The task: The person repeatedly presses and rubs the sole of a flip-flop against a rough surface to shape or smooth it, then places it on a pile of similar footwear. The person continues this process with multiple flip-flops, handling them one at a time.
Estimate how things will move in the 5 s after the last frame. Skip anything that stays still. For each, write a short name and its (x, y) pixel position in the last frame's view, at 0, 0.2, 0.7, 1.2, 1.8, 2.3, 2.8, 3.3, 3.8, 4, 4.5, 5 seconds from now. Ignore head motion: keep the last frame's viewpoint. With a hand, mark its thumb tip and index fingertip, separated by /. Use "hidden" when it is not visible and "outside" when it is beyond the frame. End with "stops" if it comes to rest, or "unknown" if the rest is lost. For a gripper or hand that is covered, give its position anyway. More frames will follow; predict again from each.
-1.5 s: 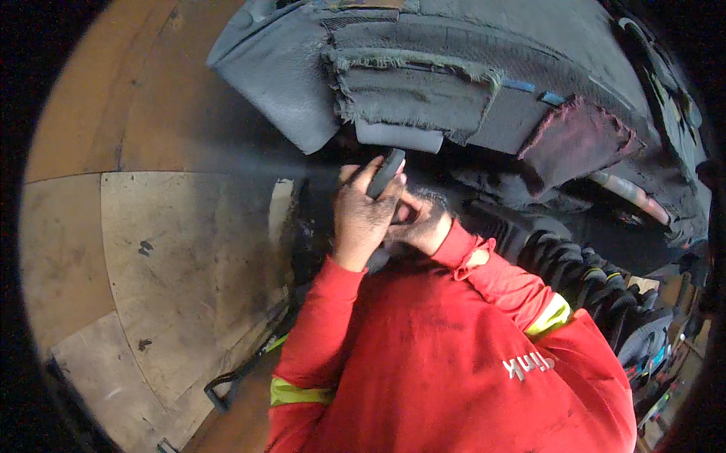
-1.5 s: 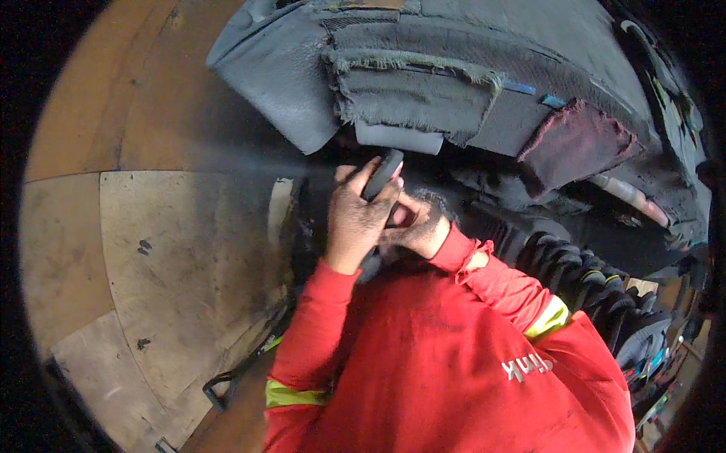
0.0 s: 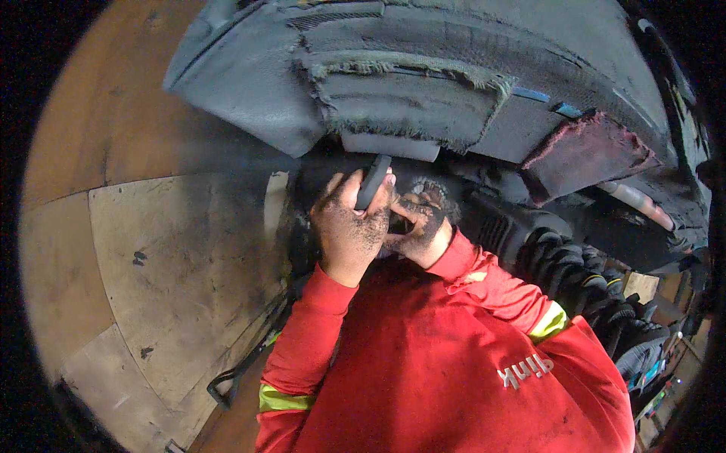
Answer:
black rubber flip-flop: (372, 187) (385, 180) (398, 178) (393, 177) (382, 200) (377, 185) (391, 181) (378, 193) (366, 265) (356, 212) (366, 221) (366, 251)
left hand: (389, 181)/(375, 176) (400, 164)/(384, 165) (402, 187)/(382, 168) (410, 168)/(395, 170) (369, 228)/(349, 204) (397, 198)/(373, 168) (401, 190)/(382, 167) (373, 218)/(357, 185) (360, 336)/(326, 293) (366, 250)/(336, 212) (356, 260)/(334, 225) (346, 329)/(325, 302)
right hand: (380, 247)/(378, 193) (386, 240)/(388, 186) (400, 208)/(387, 179) (401, 227)/(397, 182) (431, 195)/(427, 174) (404, 162)/(392, 154) (419, 170)/(408, 167) (407, 173)/(404, 162) (389, 224)/(400, 169) (387, 178)/(386, 154) (399, 188)/(395, 164) (382, 250)/(420, 164)

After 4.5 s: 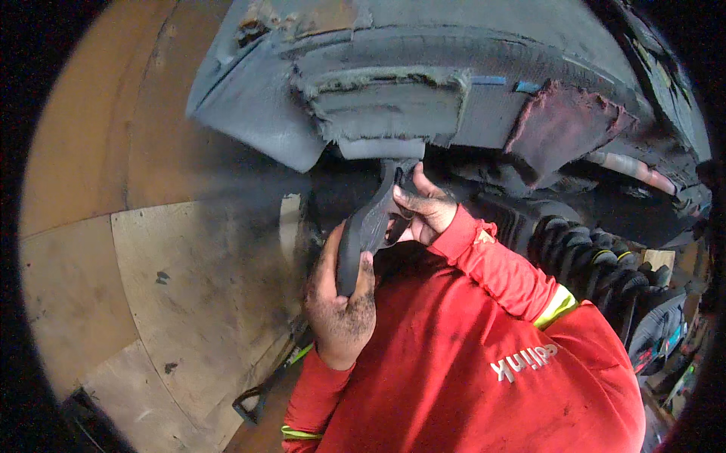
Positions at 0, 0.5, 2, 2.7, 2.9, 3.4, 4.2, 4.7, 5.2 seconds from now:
black rubber flip-flop: (370, 221) (374, 251) (377, 199) (378, 243) (375, 224) (387, 234) (377, 235) (393, 235) (383, 208)
left hand: (362, 253)/(340, 224) (362, 327)/(341, 303) (379, 222)/(356, 193) (383, 304)/(364, 283) (381, 237)/(363, 202) (400, 180)/(396, 157) (375, 192)/(367, 168) (394, 184)/(395, 164) (385, 216)/(373, 167)
right hand: (399, 190)/(394, 170) (388, 248)/(414, 165) (403, 174)/(406, 160) (390, 241)/(405, 169) (387, 243)/(394, 171) (395, 198)/(392, 164) (381, 252)/(373, 174) (391, 219)/(383, 166) (398, 248)/(383, 176)

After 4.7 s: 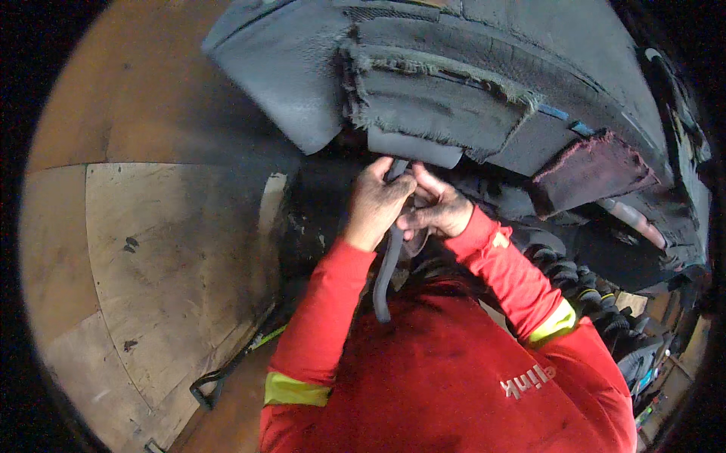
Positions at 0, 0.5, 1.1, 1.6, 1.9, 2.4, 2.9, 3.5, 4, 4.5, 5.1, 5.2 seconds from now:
black rubber flip-flop: (394, 240) (391, 210) (409, 235) (388, 192) (378, 232) (418, 188) (401, 199) (415, 194) (302, 221) (435, 219) (399, 190) (383, 198)
left hand: (407, 186)/(410, 165) (394, 219)/(390, 164) (415, 188)/(417, 162) (401, 192)/(388, 166) (398, 180)/(392, 173) (421, 188)/(420, 165) (379, 241)/(366, 189) (364, 231)/(355, 197) (213, 335)/(213, 304) (344, 225)/(354, 203) (387, 202)/(362, 164) (375, 229)/(348, 184)
right hand: (396, 223)/(395, 164) (396, 253)/(399, 176) (414, 227)/(413, 161) (384, 251)/(383, 185) (377, 264)/(367, 199) (430, 232)/(418, 180) (389, 247)/(368, 228) (394, 238)/(357, 229) (275, 333)/(227, 315) (510, 242)/(496, 218) (459, 184)/(425, 172) (449, 184)/(413, 171)

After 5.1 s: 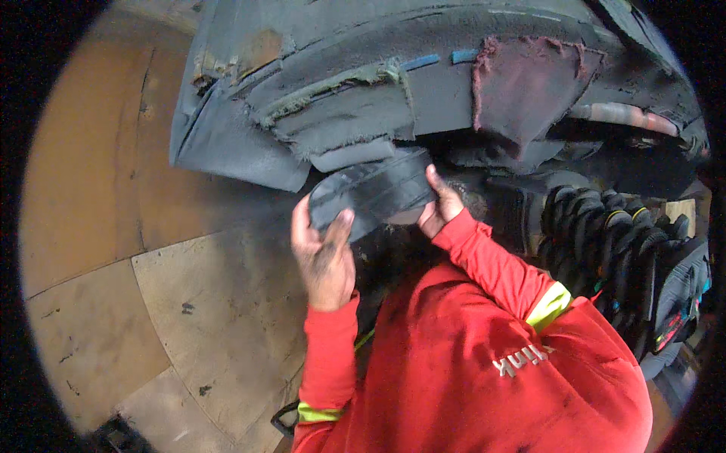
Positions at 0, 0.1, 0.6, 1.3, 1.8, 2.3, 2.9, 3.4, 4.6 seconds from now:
black rubber flip-flop: (372, 193) (358, 205) (348, 246) (385, 219) (368, 215) (365, 220) (378, 201) (390, 226) (390, 205)
left hand: (347, 208)/(323, 186) (341, 233)/(312, 206) (332, 311)/(301, 287) (366, 187)/(365, 189) (348, 209)/(339, 206) (350, 226)/(344, 218) (347, 186)/(360, 175) (376, 209)/(372, 212) (387, 183)/(383, 187)
right hand: (432, 164)/(402, 165) (421, 168)/(390, 170) (395, 185)/(370, 179) (405, 182)/(396, 171) (387, 174)/(367, 172) (378, 185)/(362, 181) (382, 195)/(391, 179) (407, 173)/(388, 177) (391, 260)/(393, 184)

